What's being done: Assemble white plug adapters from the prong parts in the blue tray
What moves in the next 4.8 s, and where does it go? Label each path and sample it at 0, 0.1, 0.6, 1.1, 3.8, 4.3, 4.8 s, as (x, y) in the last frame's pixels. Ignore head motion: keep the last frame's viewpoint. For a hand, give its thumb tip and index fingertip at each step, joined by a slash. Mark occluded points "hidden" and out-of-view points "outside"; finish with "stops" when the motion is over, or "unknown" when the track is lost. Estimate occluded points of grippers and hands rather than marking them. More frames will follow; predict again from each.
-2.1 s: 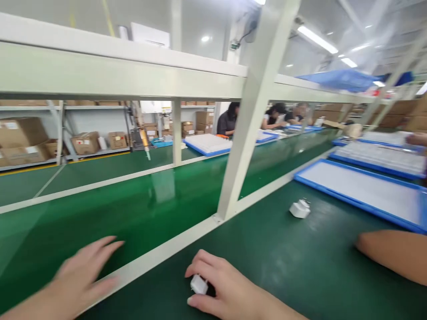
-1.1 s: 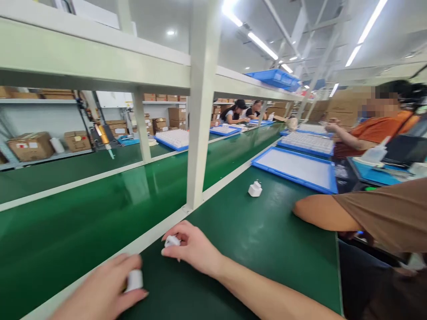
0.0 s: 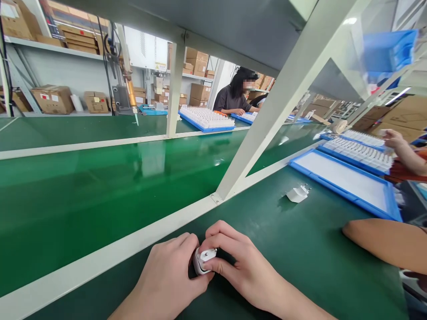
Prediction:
white two-prong plug cap: (207, 255) (207, 256) (208, 253) (231, 219) hidden hidden hidden
white adapter housing: (199, 265) (199, 266) (199, 261) (225, 228) hidden hidden hidden
left hand: (198, 269)/(190, 266) (198, 270)/(190, 267) (199, 266)/(190, 266) (204, 253)/(203, 241) (171, 213)/(163, 190) unknown
right hand: (205, 257)/(201, 263) (204, 257)/(202, 263) (203, 261)/(203, 264) (232, 228)/(232, 225) (143, 213)/(145, 198) unknown

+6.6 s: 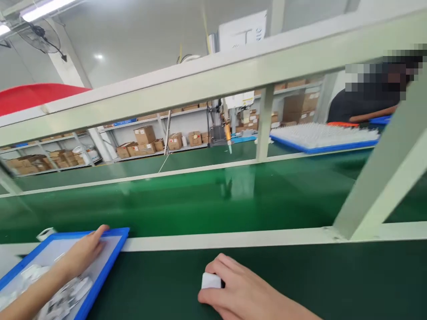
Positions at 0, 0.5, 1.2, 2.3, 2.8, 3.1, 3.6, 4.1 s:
white adapter housing: (211, 283) (213, 291) (216, 303) (231, 268) (233, 264) stops
white two-prong plug cap: hidden hidden (237, 240) (228, 256) (241, 255) (228, 252) (230, 250) (231, 252)

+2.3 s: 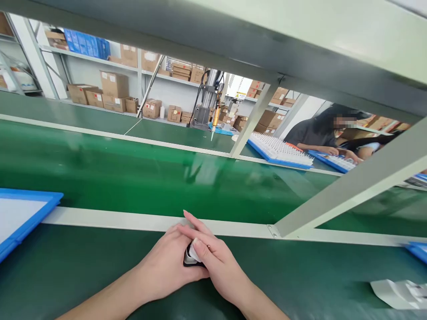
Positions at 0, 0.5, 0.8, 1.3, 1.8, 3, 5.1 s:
white two-prong plug cap: (195, 250) (204, 245) (195, 244) (197, 242) (198, 244) (202, 252) hidden
white adapter housing: hidden hidden (18, 175) (18, 175) (18, 175) (18, 175) (131, 184)
left hand: (206, 268)/(210, 247) (202, 267)/(207, 241) (202, 268)/(198, 251) (204, 268)/(204, 246) (203, 268)/(204, 245) (203, 269)/(207, 237) unknown
right hand: (191, 240)/(176, 230) (195, 239)/(206, 241) (194, 241)/(194, 245) (198, 240)/(200, 250) (199, 240)/(202, 253) (203, 252)/(209, 260) (152, 201)/(149, 199)

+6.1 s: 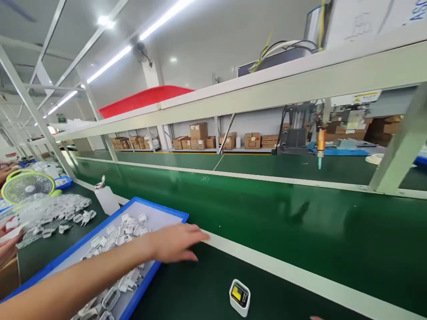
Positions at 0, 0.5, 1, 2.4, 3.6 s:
white two-prong plug cap: hidden hidden (210, 227) outside outside
left hand: (194, 260)/(209, 240) (158, 237)/(154, 241) (224, 232)/(210, 237) outside outside

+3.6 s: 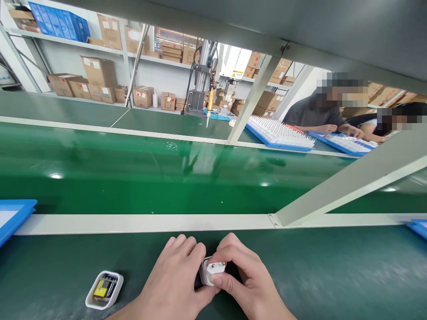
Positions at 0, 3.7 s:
left hand: (209, 276)/(199, 271) (189, 184)/(190, 191)
right hand: (215, 267)/(211, 268) (183, 227)/(186, 210)

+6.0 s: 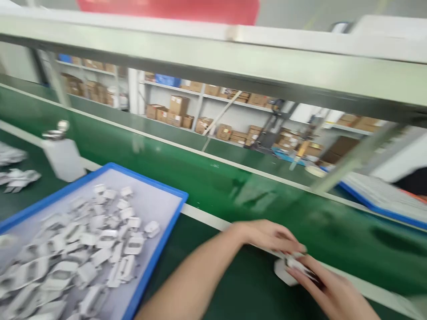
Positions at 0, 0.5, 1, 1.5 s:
white adapter housing: (286, 271) (294, 278) stops
white two-prong plug cap: (298, 265) (322, 277) (308, 278) (301, 277)
left hand: (298, 252)/(297, 254) (310, 314)/(303, 284) (311, 308)/(294, 286) (311, 310)/(303, 286)
right hand: (289, 268)/(289, 264) (326, 279)/(321, 287) (309, 276)/(305, 280) (304, 278)/(307, 286)

